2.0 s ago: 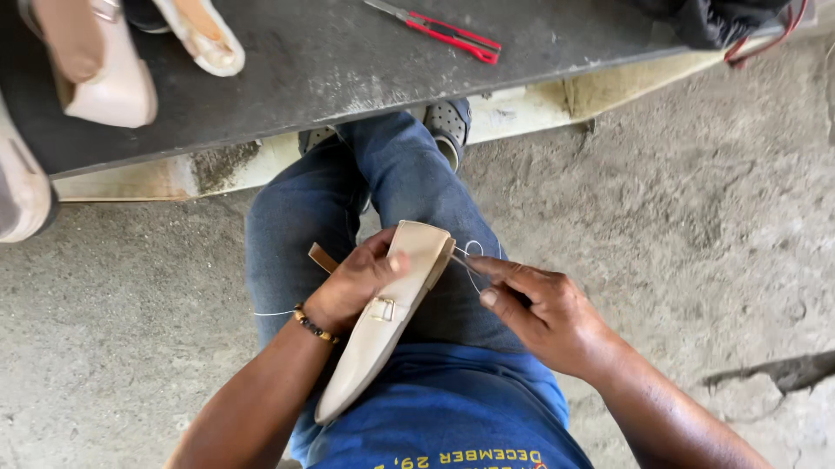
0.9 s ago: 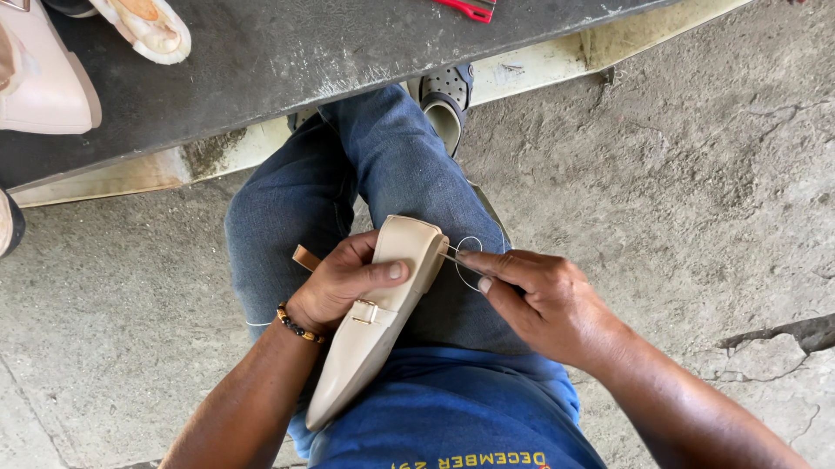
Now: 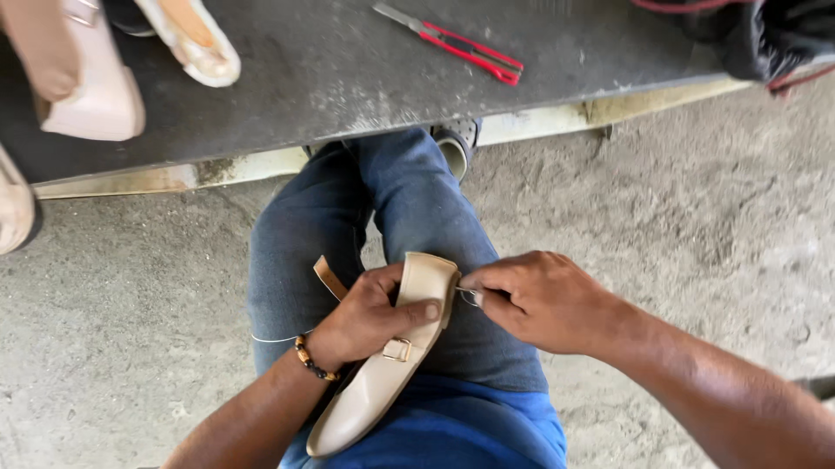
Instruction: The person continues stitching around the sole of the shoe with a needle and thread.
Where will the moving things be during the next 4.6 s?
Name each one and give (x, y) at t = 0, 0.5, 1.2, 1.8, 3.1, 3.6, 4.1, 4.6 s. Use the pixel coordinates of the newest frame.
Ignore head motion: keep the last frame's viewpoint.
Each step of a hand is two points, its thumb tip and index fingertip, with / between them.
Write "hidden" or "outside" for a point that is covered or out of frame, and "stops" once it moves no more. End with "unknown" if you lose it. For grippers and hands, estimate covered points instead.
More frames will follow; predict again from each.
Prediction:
beige buckled flat shoe: (389, 352) (341, 394) (305, 408) (226, 418) (23, 284) outside (292, 266) (290, 262)
stitching awl with dark wooden handle: (475, 292) (476, 332) (435, 336) (341, 297) (71, 92) outside (389, 252) (357, 233)
white stitching thread: (467, 298) (424, 324) (417, 323) (409, 322) (302, 234) (288, 128) (452, 209) (451, 210)
left hand: (447, 317)/(438, 305) (377, 345)/(377, 345) (322, 377)/(332, 353) (210, 392)/(217, 337) outside outside (288, 278)/(292, 250) (298, 266)/(308, 248)
right hand: (475, 297)/(474, 300) (456, 347)/(438, 319) (485, 378)/(469, 323) (481, 340)/(472, 318) (485, 313)/(476, 298) (525, 194)/(521, 181) outside outside

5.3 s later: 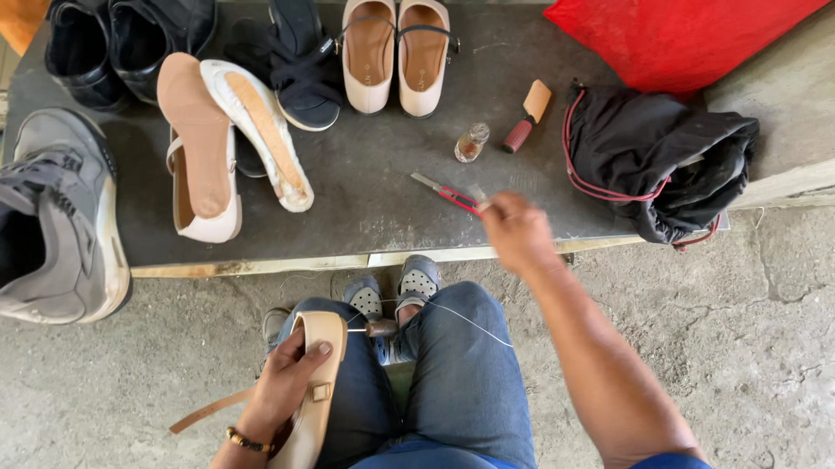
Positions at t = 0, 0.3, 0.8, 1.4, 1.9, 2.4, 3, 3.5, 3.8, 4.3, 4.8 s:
beige buckled flat shoe: (316, 388) (317, 400) stops
small awl with light brown handle: (485, 205) (369, 237) (358, 234) (356, 236) (341, 241) (338, 238) (344, 240) (353, 260) (358, 272) (342, 245) (365, 268)
white stitching thread: (450, 311) (381, 307) (373, 306) (372, 306) (371, 307) (371, 307) (371, 307) (369, 306) (368, 309) (365, 312) (363, 314)
left hand: (328, 351)/(337, 344) (332, 351)/(320, 368) (333, 352)/(327, 361) (334, 352)/(325, 365) (339, 353)/(337, 352) stops
right hand: (490, 211)/(485, 215) (375, 244)/(364, 236) (364, 243)/(356, 238) (359, 246)/(358, 244) (346, 251)/(343, 247) (346, 255)/(345, 258) (348, 250)/(344, 241) (343, 255)/(342, 254) (364, 286)/(366, 282) (345, 256)/(341, 249) (345, 257)/(345, 259)

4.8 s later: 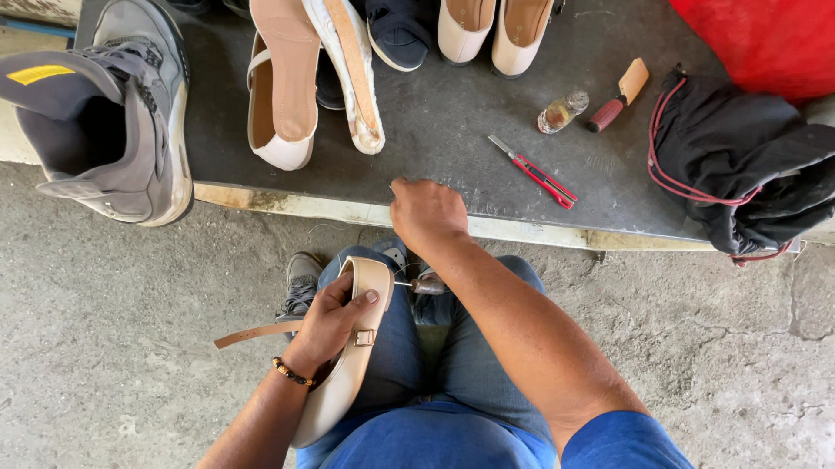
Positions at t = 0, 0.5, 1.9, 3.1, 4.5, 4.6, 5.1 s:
beige buckled flat shoe: (352, 347) (353, 346) (351, 348) (377, 354) (482, 375) (485, 369) (495, 374)
stitching awl with dark wooden handle: (423, 287) (425, 286) (423, 288) (484, 299) (576, 323) (580, 319) (572, 329)
small awl with light brown handle: (420, 223) (439, 251) (442, 263) hidden (564, 158) stops
white stitching thread: (412, 269) (413, 270) (414, 270) (514, 292) (447, 311) (457, 298) (380, 310)
left hand: (381, 303)/(376, 303) (386, 299)/(380, 300) (382, 299)/(378, 298) (401, 309)/(412, 294) (443, 316)/(431, 319) (437, 306)/(420, 311) (486, 324)/(487, 295)
right hand: (404, 208)/(400, 211) (441, 263)/(433, 252) (443, 276)/(440, 266) (529, 200)/(520, 184) (560, 329)/(562, 314) (561, 331)/(564, 318) (565, 332)/(559, 336)

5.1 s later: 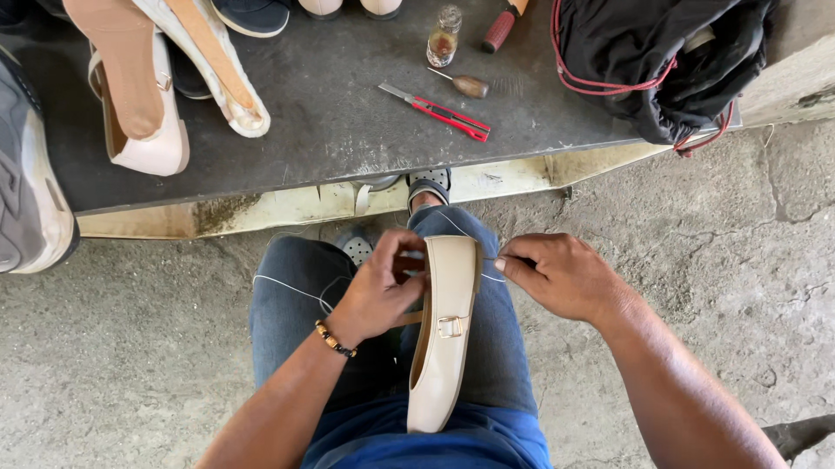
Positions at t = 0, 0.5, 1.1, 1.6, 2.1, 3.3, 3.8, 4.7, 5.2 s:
beige buckled flat shoe: (444, 330) (446, 330) (441, 327) (428, 330) (429, 326) (434, 346) (435, 345) (438, 332) (439, 330)
stitching awl with dark wooden handle: (511, 262) (496, 265) (497, 258) (531, 275) (491, 271) (522, 293) (529, 315) (498, 259) (490, 265)
white stitching thread: (307, 294) (419, 263) (332, 279) (493, 249) (389, 259) (488, 282) (500, 288) (499, 244) (490, 250)
left hand: (426, 281)/(420, 251) (392, 270)/(399, 280) (440, 284)/(448, 271) (420, 289)/(430, 275) (365, 263)/(370, 250) (454, 342)/(441, 254) (459, 333)/(443, 246) (434, 274)/(437, 236) (357, 261)/(355, 229)
right hand: (503, 266)/(502, 273) (500, 266)/(500, 277) (479, 259)/(502, 279) (529, 267)/(521, 292) (451, 287)/(476, 289) (506, 302)/(495, 296) (532, 327)/(511, 323) (456, 285)/(486, 273) (459, 285)/(485, 272)

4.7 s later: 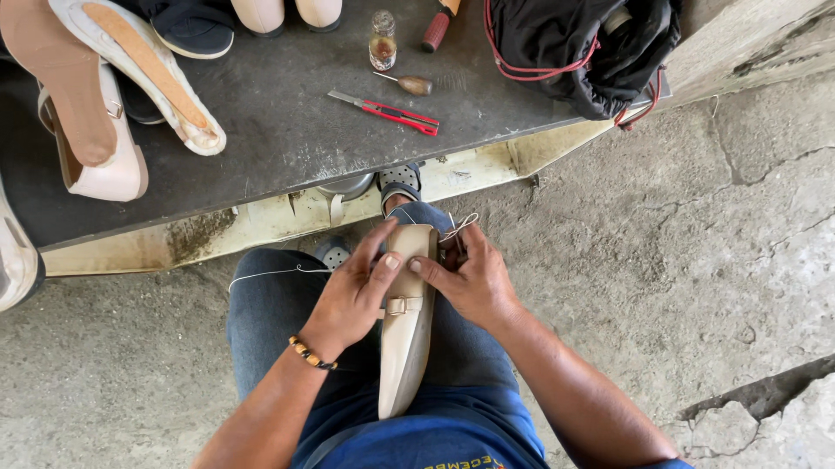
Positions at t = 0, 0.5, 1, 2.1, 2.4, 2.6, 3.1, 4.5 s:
beige buckled flat shoe: (407, 318) (409, 317) (410, 312) (405, 315) (406, 313) (408, 313) (409, 309) (385, 325)
stitching awl with dark wooden handle: (458, 242) (451, 248) (480, 258) (555, 271) (462, 234) (494, 269) (462, 230) (508, 264)
white stitching thread: (457, 228) (449, 234) (450, 256) (492, 227) (444, 233) (468, 236) (371, 264) (456, 247)
left hand: (394, 261)/(396, 226) (322, 259)/(317, 229) (429, 285)/(403, 221) (419, 284)/(390, 223) (421, 281)/(395, 214) (421, 284)/(387, 222) (357, 275)/(343, 301) (405, 291)/(411, 279)
right hand: (420, 271)/(449, 257) (423, 271)/(449, 256) (475, 259)/(465, 253) (555, 255)/(563, 209) (453, 250)/(453, 237) (487, 246)/(478, 257) (421, 255)/(460, 246) (505, 275)/(491, 268)

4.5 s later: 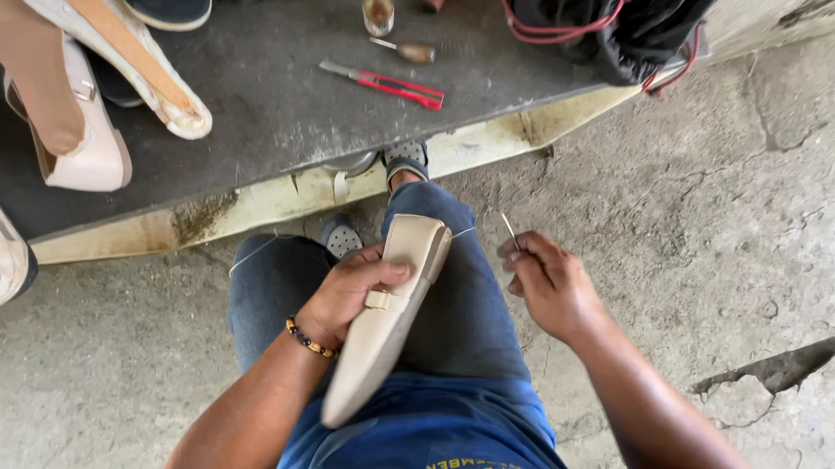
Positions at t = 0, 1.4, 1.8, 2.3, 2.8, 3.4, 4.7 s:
beige buckled flat shoe: (389, 315) (391, 323) (399, 327) (398, 320) (404, 314) (408, 308) (410, 307)
stitching awl with dark wooden handle: (519, 250) (470, 282) (461, 272) (459, 258) (458, 243) hidden (454, 232)
white stitching thread: (463, 232) (462, 240) (462, 244) (462, 238) (258, 246) (279, 273) (300, 276)
left hand: (409, 279)/(415, 265) (412, 298)/(417, 283) (436, 301)/(430, 290) (439, 294)/(431, 279) (398, 255)/(399, 254) (407, 264)/(422, 260) (409, 257)/(409, 241)
right hand: (516, 262)/(501, 254) (484, 293)/(458, 277) (488, 281)/(455, 274) (459, 274)/(463, 283) (463, 256)/(464, 260) (459, 262)/(466, 259) (431, 253)/(453, 252)

